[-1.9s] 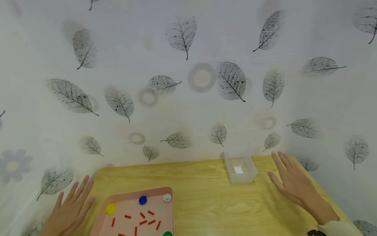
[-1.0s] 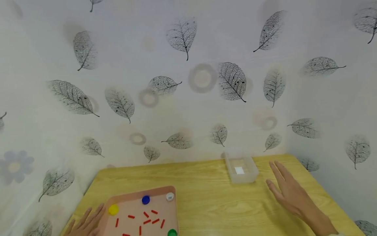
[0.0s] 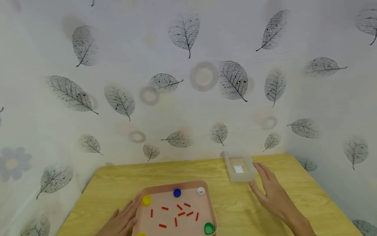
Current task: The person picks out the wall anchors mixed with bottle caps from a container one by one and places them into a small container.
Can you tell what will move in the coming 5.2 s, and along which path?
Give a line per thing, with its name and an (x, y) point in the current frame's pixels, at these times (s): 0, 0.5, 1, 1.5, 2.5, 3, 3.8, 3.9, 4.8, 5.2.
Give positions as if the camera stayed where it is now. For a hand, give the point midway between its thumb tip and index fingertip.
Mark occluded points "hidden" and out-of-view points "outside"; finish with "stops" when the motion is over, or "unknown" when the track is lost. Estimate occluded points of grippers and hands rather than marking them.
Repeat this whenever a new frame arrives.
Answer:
pink plastic tray: (176, 212) (188, 212) (197, 213) (197, 208) stops
red wall anchor: (190, 214) (190, 214) (190, 214) (190, 214) (190, 214) (204, 200) (207, 204) (207, 204) (218, 185) (227, 175)
left hand: (140, 208) (151, 209) (160, 207) (162, 206) unknown
right hand: (252, 174) (243, 174) (227, 181) (215, 196) (211, 209) (213, 214) (214, 214) (215, 214) (224, 192) (233, 179)

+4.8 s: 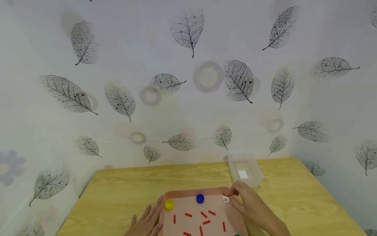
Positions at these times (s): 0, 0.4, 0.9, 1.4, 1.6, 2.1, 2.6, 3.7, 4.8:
red wall anchor: (226, 195) (235, 182) (240, 169) (238, 166) (238, 167) (238, 169) (239, 173) stops
left hand: (166, 223) (165, 215) stops
right hand: (229, 199) (238, 185) (244, 173) (241, 168) (241, 170) (241, 170) (242, 170) (241, 182) (227, 210)

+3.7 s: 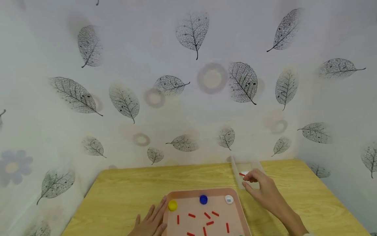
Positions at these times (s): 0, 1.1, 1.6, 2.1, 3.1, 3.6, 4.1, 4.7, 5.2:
red wall anchor: (228, 227) (228, 227) (228, 227) hidden hidden (228, 221) (232, 203) (239, 185) (244, 174)
right hand: (244, 183) (230, 212) (227, 222) unknown

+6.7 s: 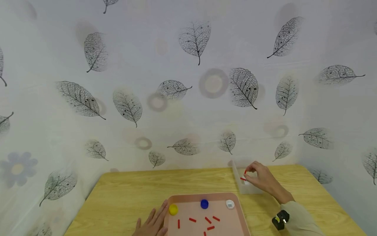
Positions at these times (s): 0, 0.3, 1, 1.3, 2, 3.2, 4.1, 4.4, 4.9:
right hand: (246, 174) (245, 174) (246, 174) (245, 177) (240, 191) (219, 214) (218, 221) stops

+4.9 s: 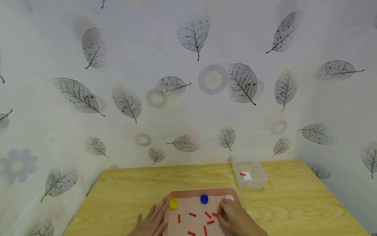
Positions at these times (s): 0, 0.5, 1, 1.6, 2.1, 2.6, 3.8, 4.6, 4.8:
red wall anchor: (216, 214) (215, 210) (218, 204) (229, 185) (240, 173) (246, 170) (251, 171) (244, 175) (244, 175)
right hand: (219, 217) (218, 213) (220, 206) (232, 189) (243, 177) (249, 174) (253, 174) stops

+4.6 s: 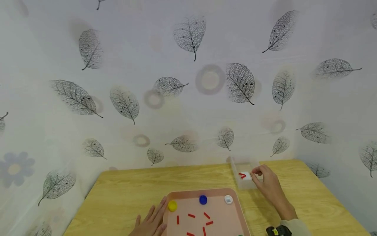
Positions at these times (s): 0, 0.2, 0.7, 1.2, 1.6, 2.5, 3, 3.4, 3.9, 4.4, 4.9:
red wall anchor: (210, 223) (210, 223) (210, 223) (210, 223) (210, 223) (210, 223) (210, 221) (210, 221) (210, 222) (212, 216) (216, 205)
right hand: (252, 174) (252, 173) (246, 173) (237, 180) (227, 192) (213, 216) (212, 221) (212, 222) (212, 223) (214, 219) (219, 208)

